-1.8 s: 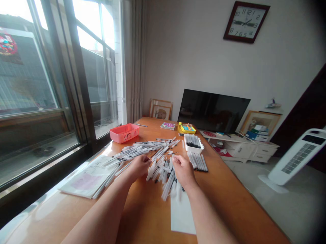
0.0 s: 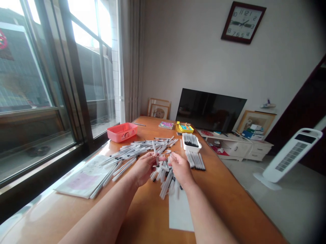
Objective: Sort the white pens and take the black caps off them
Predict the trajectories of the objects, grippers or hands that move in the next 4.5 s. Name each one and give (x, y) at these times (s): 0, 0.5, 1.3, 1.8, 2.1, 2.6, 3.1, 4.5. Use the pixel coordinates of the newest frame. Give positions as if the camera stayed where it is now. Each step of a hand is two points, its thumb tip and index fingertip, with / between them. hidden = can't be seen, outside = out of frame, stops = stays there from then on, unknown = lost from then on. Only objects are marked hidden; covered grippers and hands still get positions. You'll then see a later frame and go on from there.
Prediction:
left hand: (159, 155)/(159, 157) (158, 153)/(155, 156) (157, 151)/(154, 156) (157, 151)/(153, 156) (156, 151)/(153, 156) (156, 151)/(152, 156) (156, 151)/(153, 156) (151, 157)/(151, 156)
right hand: (170, 156)/(170, 153) (160, 161)/(157, 169) (160, 160)/(160, 167) (159, 161)/(160, 167) (161, 159)/(160, 167) (159, 162)/(162, 165) (161, 160)/(160, 166) (171, 162)/(173, 168)

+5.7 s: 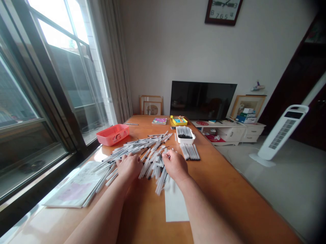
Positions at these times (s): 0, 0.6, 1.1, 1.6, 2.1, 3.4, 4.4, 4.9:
white pen: hidden (166, 149) (169, 149) (166, 149) (169, 147) (147, 161) (152, 152) (156, 152)
left hand: (139, 162)/(141, 164) (158, 160)/(156, 160) (160, 161)/(158, 165) (156, 156)/(157, 167) (155, 157)/(154, 158) (141, 148)/(143, 148) (144, 150)/(143, 156) (146, 150)/(146, 158)
right hand: (164, 155)/(166, 160) (162, 149)/(159, 155) (167, 146)/(165, 152) (166, 146)/(164, 150) (167, 147)/(164, 151) (147, 160)/(146, 169) (161, 149)/(164, 154) (165, 148)/(166, 150)

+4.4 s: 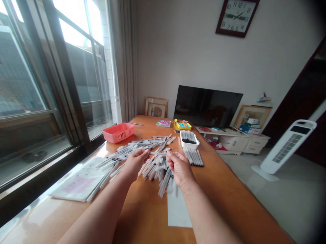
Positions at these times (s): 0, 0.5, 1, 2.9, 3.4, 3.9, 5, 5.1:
right hand: (168, 151)/(170, 156) (172, 150)/(173, 152) (172, 151)/(174, 152) (162, 166)/(161, 168) (173, 161)/(170, 162) (173, 165)/(172, 168) (152, 166)/(152, 174) (152, 166)/(153, 173)

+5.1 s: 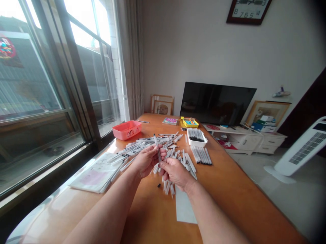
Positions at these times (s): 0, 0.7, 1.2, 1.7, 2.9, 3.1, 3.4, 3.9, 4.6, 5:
white pen: (158, 149) (146, 144) (162, 150) (161, 148) (179, 149) (185, 145) (185, 146) (174, 156) (170, 157) hidden
left hand: (158, 148)/(161, 147) (149, 143)/(148, 145) (163, 149)/(164, 150) (152, 143)/(153, 144) unknown
right hand: (160, 162)/(161, 169) (166, 162)/(167, 164) (165, 155)/(163, 163) (172, 151)/(171, 157) (185, 146)/(185, 148) (191, 146)/(191, 145) (189, 146)/(189, 145) (178, 157)/(177, 157) (173, 159)/(172, 159) (168, 156)/(167, 161)

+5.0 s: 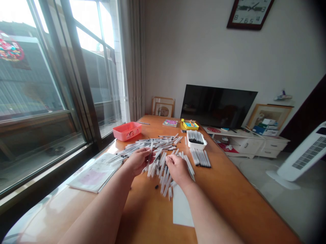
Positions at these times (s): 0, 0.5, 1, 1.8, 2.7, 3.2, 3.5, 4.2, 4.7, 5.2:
white pen: (151, 150) (154, 151) (156, 157) (157, 156) (163, 152) (168, 151) stops
left hand: (153, 151)/(153, 151) (155, 148)/(156, 147) (154, 146)/(153, 150) (153, 147)/(155, 146) (156, 147)/(156, 148) (161, 149)/(159, 151) (160, 149)/(157, 157) (160, 147)/(159, 158) (163, 149)/(159, 160) (160, 147)/(157, 162)
right hand: (166, 158)/(165, 162) (158, 161)/(157, 171) (159, 163)/(161, 169) (161, 160)/(159, 170) (164, 154)/(160, 157) (180, 148)/(177, 150) stops

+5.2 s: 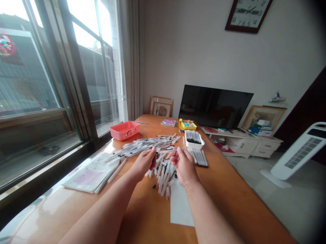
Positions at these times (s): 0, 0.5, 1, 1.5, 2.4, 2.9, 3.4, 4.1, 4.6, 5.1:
white pen: (167, 151) (167, 152) (174, 150) (181, 146) hidden hidden hidden hidden hidden hidden
white pen: hidden hidden hidden hidden hidden (170, 156) (172, 157) (160, 150) (153, 149) (151, 146)
left hand: (158, 147)/(156, 161) (158, 147)/(158, 159) (156, 150)/(154, 159) (135, 150)/(135, 149) (144, 156)/(145, 158) (166, 160)/(165, 162) (170, 157)/(168, 165) (160, 152)/(161, 155) (155, 148)/(155, 152) (155, 146)/(154, 151)
right hand: (179, 147)/(175, 149) (180, 147)/(176, 149) (186, 146)/(181, 149) (186, 147)/(184, 145) (171, 166)/(166, 157) (180, 147)/(178, 153) (183, 146)/(181, 153) (180, 149)/(178, 150) (158, 158)/(154, 166) (157, 160)/(160, 164)

